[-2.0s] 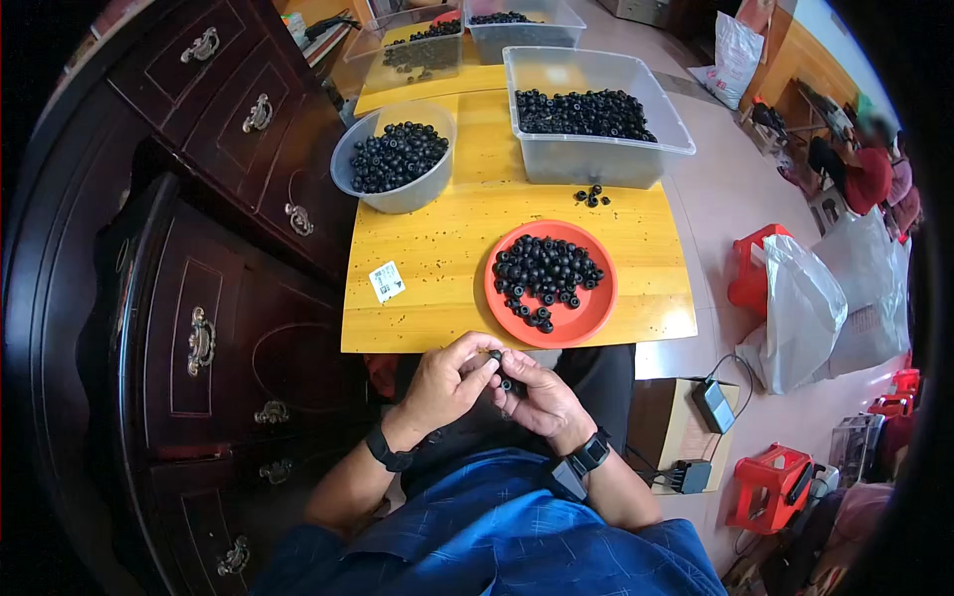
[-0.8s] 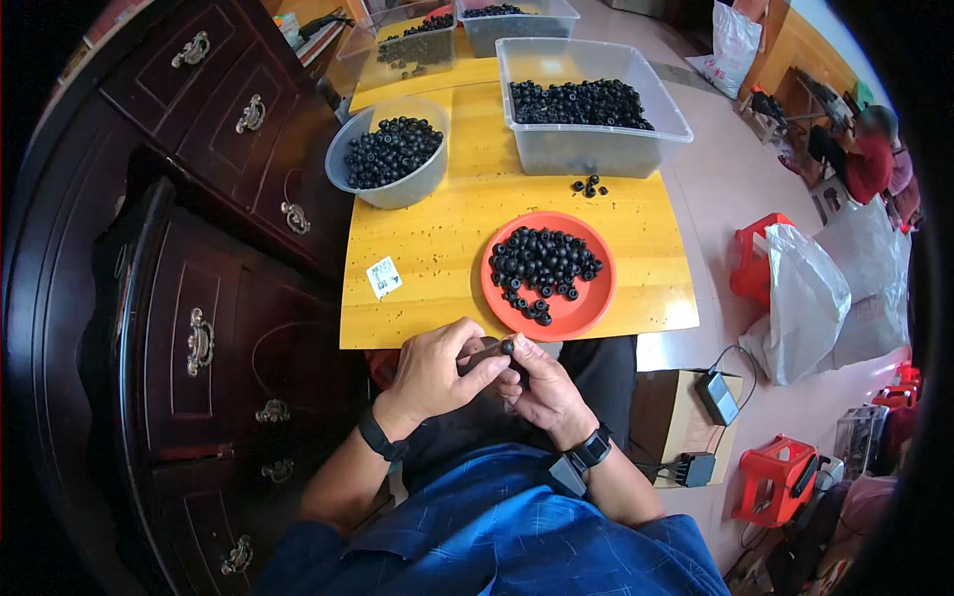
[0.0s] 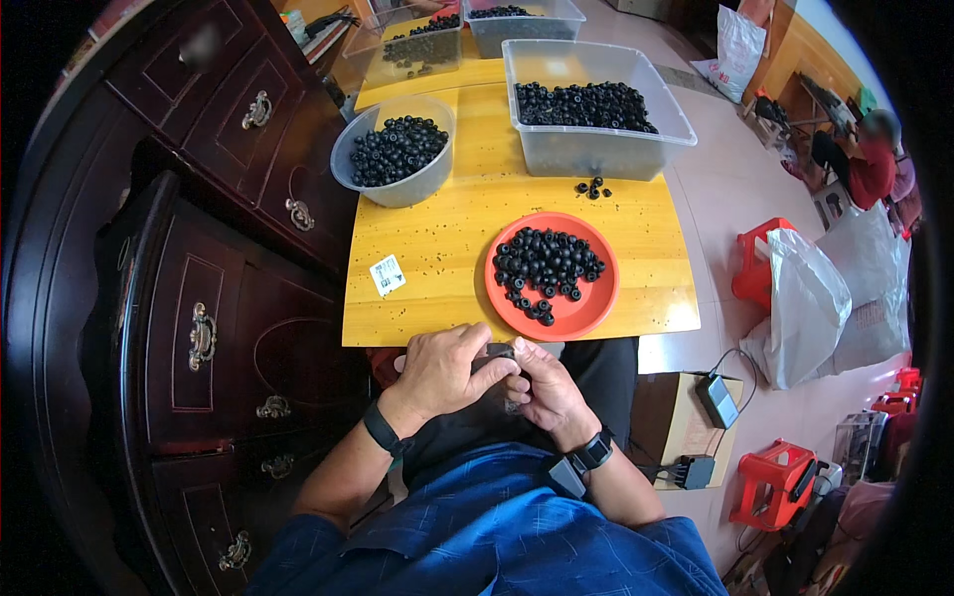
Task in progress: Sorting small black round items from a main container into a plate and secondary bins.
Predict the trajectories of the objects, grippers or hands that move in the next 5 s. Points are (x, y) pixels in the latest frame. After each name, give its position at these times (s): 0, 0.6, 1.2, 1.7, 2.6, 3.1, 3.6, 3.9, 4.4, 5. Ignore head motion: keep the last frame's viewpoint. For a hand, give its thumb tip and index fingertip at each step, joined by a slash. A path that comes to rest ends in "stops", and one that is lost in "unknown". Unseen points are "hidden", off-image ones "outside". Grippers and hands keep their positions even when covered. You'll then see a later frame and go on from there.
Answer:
small metal trimming blade: (495, 352) (498, 356) (494, 350) (497, 351) (483, 339) (488, 342) (430, 254) (506, 364) (500, 351) (482, 364)
left hand: (512, 363)/(483, 348) (515, 367)/(482, 361) (512, 362)/(485, 355) (518, 361)/(486, 356) (503, 346)/(499, 360) (511, 350)/(495, 360) (452, 258)/(448, 246) (513, 368)/(511, 343) (507, 356)/(502, 341) (502, 359)/(505, 340)
right hand: (519, 339)/(505, 351) (519, 340)/(509, 356) (525, 336)/(517, 352) (522, 336)/(514, 351) (524, 337)/(515, 354) (522, 338)/(515, 351) (534, 326)/(504, 328) (523, 339)/(497, 339) (520, 337)/(508, 339) (520, 337)/(509, 341)

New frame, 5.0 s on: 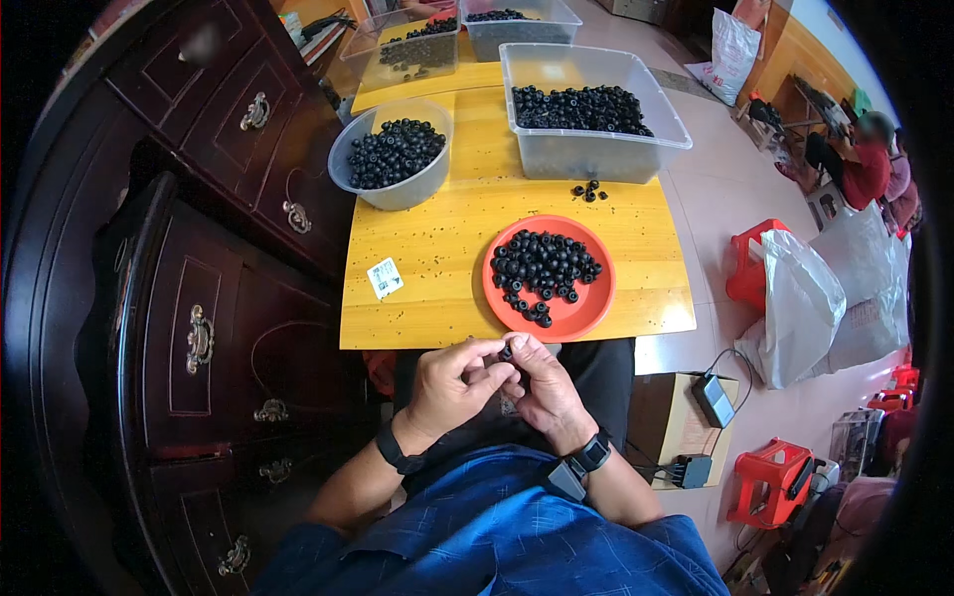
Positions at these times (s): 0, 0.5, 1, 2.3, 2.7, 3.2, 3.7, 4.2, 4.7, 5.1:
small metal trimming blade: (480, 367) (481, 370) (490, 353) (499, 357) (500, 354) (497, 353) (489, 340) (455, 283) (504, 358) (503, 357)
left hand: (501, 361)/(504, 342) (505, 364)/(509, 339) (501, 362)/(487, 351) (521, 374)/(492, 361) (521, 370)/(495, 359) (519, 370)/(494, 358) (510, 357)/(501, 353) (460, 287)/(453, 276) (511, 364)/(511, 339) (507, 368)/(503, 350)
right hand: (518, 339)/(506, 344) (518, 342)/(508, 347) (527, 340)/(514, 342) (525, 343)/(511, 352) (524, 343)/(512, 351) (524, 340)/(512, 351) (521, 342)/(514, 352) (523, 341)/(507, 350) (536, 329)/(496, 326) (523, 343)/(500, 342)

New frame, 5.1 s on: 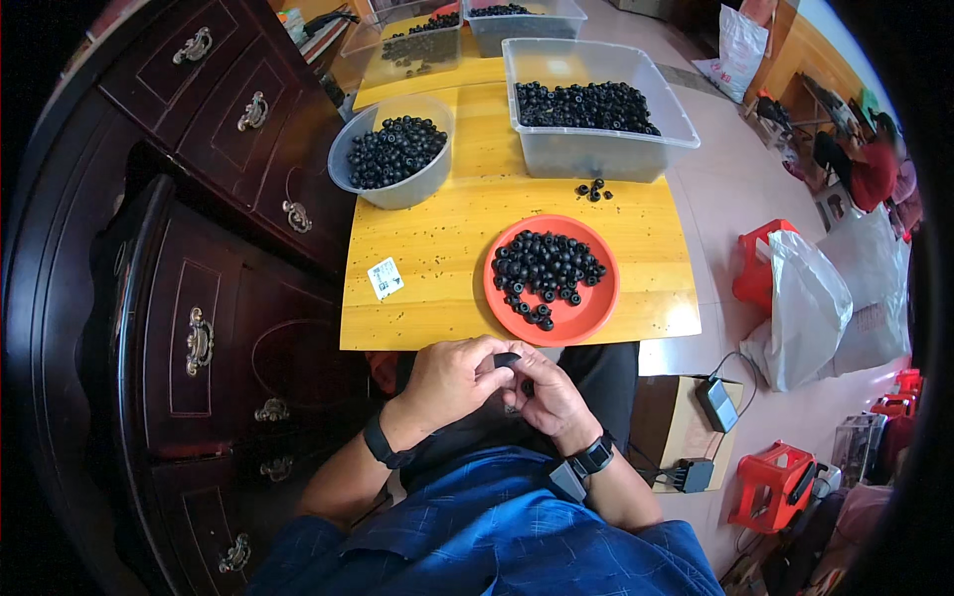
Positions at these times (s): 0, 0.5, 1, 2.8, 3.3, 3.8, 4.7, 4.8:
small metal trimming blade: (504, 359) (479, 361) (460, 342) (388, 192) (520, 380) (499, 357) (492, 358) (491, 359)
small black ring: hidden (507, 362) (506, 368) (398, 163) hidden hidden hidden hidden
small black ring: hidden hidden hidden (522, 391) hidden hidden (509, 358) (509, 360)
left hand: (508, 371)/(504, 352) (507, 370)/(514, 348) (489, 356)/(495, 353) (416, 213)/(403, 196) (521, 394)/(521, 370) (506, 361)/(503, 348) (510, 379)/(483, 364) (514, 380)/(484, 365)
right hand: (525, 345)/(502, 343) (518, 357)/(510, 353) (522, 358)/(514, 359) (524, 345)/(498, 354) (531, 336)/(491, 342) (520, 345)/(500, 342) (529, 340)/(509, 349) (527, 342)/(506, 350)

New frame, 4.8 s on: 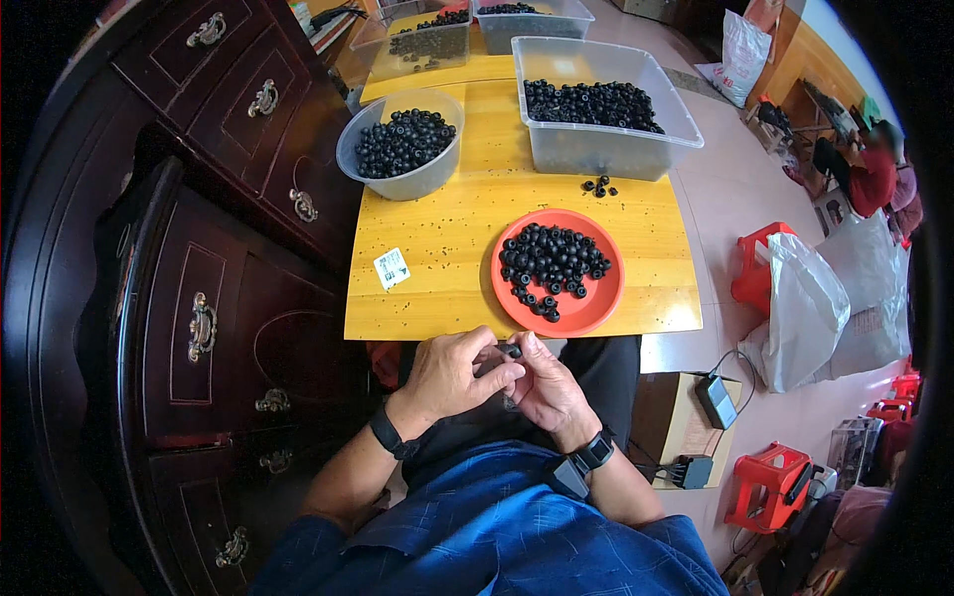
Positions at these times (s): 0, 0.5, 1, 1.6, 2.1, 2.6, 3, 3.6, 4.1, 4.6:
small metal trimming blade: (498, 350) (500, 355) (503, 358) (501, 349) (374, 160) (446, 334) (454, 352) (449, 353) (505, 347) (489, 339)
handful of black rings: hidden hidden hidden hidden hidden hidden hidden (574, 330) (521, 341) (541, 362)
left hand: (520, 371)/(491, 355) (524, 372)/(491, 359) (522, 372)/(495, 363) (508, 364)/(501, 350) (402, 175)/(390, 174) (463, 346)/(453, 343) (465, 368)/(447, 373) (465, 363)/(461, 353) (511, 356)/(509, 336) (516, 336)/(523, 319)
right hand: (533, 334)/(512, 342) (528, 338)/(513, 345) (530, 337)/(518, 348) (527, 343)/(515, 344) (536, 327)/(538, 296) (524, 330)/(526, 299) (523, 331)/(539, 316) (595, 289)/(568, 295) (545, 299)/(501, 296) (537, 328)/(517, 321)

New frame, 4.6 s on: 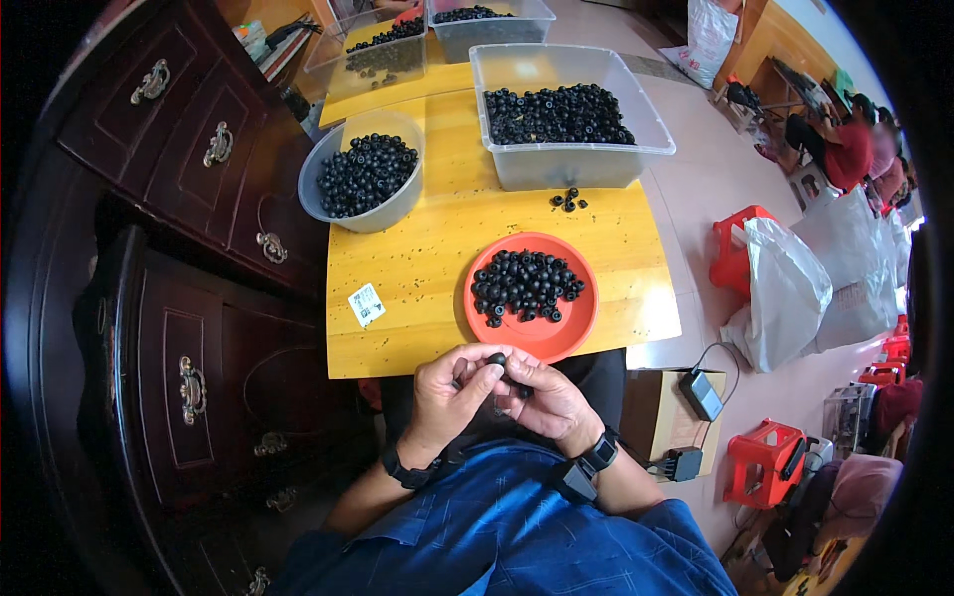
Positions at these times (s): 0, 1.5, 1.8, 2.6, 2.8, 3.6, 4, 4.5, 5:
small metal trimming blade: (470, 372) (488, 371) (491, 371) (490, 373) (483, 380) (437, 296) (495, 364) (471, 371) (479, 371)
left hand: (496, 367)/(501, 349) (516, 384)/(482, 373) (518, 384)/(484, 376) (513, 383)/(486, 380) (509, 382)/(489, 374) (451, 310)/(440, 285) (497, 369)/(498, 350) (499, 368)/(502, 347) (503, 376)/(501, 364)
right hand: (516, 357)/(495, 351) (515, 357)/(505, 362) (517, 360)/(510, 368) (512, 358)/(505, 365) (514, 354)/(507, 361) (516, 348)/(481, 348) (516, 347)/(492, 346) (513, 352)/(498, 351) (516, 351)/(505, 355)

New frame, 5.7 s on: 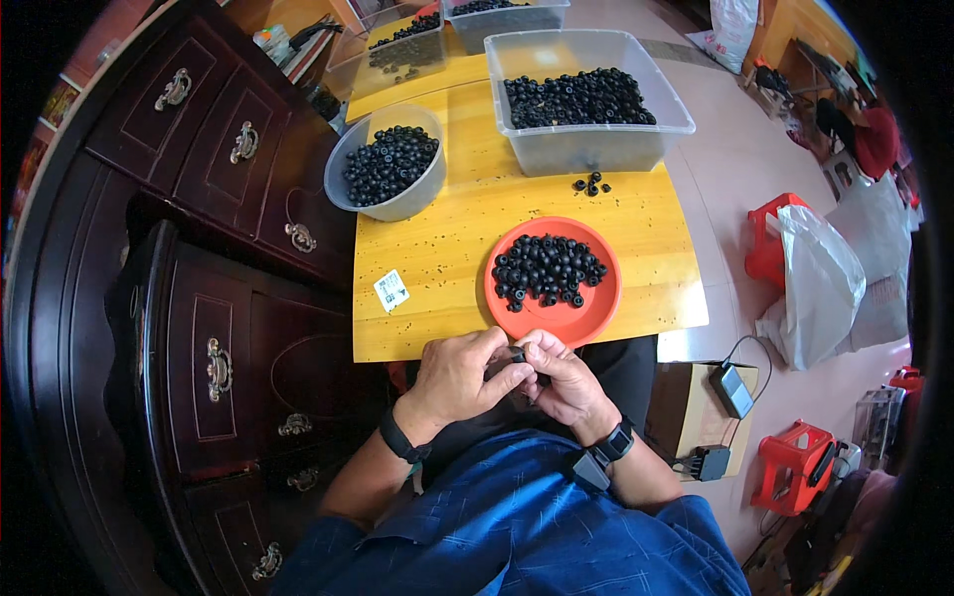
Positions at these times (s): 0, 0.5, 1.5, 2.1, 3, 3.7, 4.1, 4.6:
left hand: (528, 366)/(503, 352) (529, 365)/(503, 350) (526, 359)/(511, 342) (428, 250)/(410, 223) (519, 361)/(520, 341) (516, 361)/(508, 355) (529, 377)/(497, 365) (529, 373)/(496, 362)
right hand: (533, 344)/(527, 347) (534, 344)/(528, 346) (534, 339)/(526, 346) (545, 327)/(516, 330) (534, 343)/(523, 342) (534, 343)/(527, 350) stops

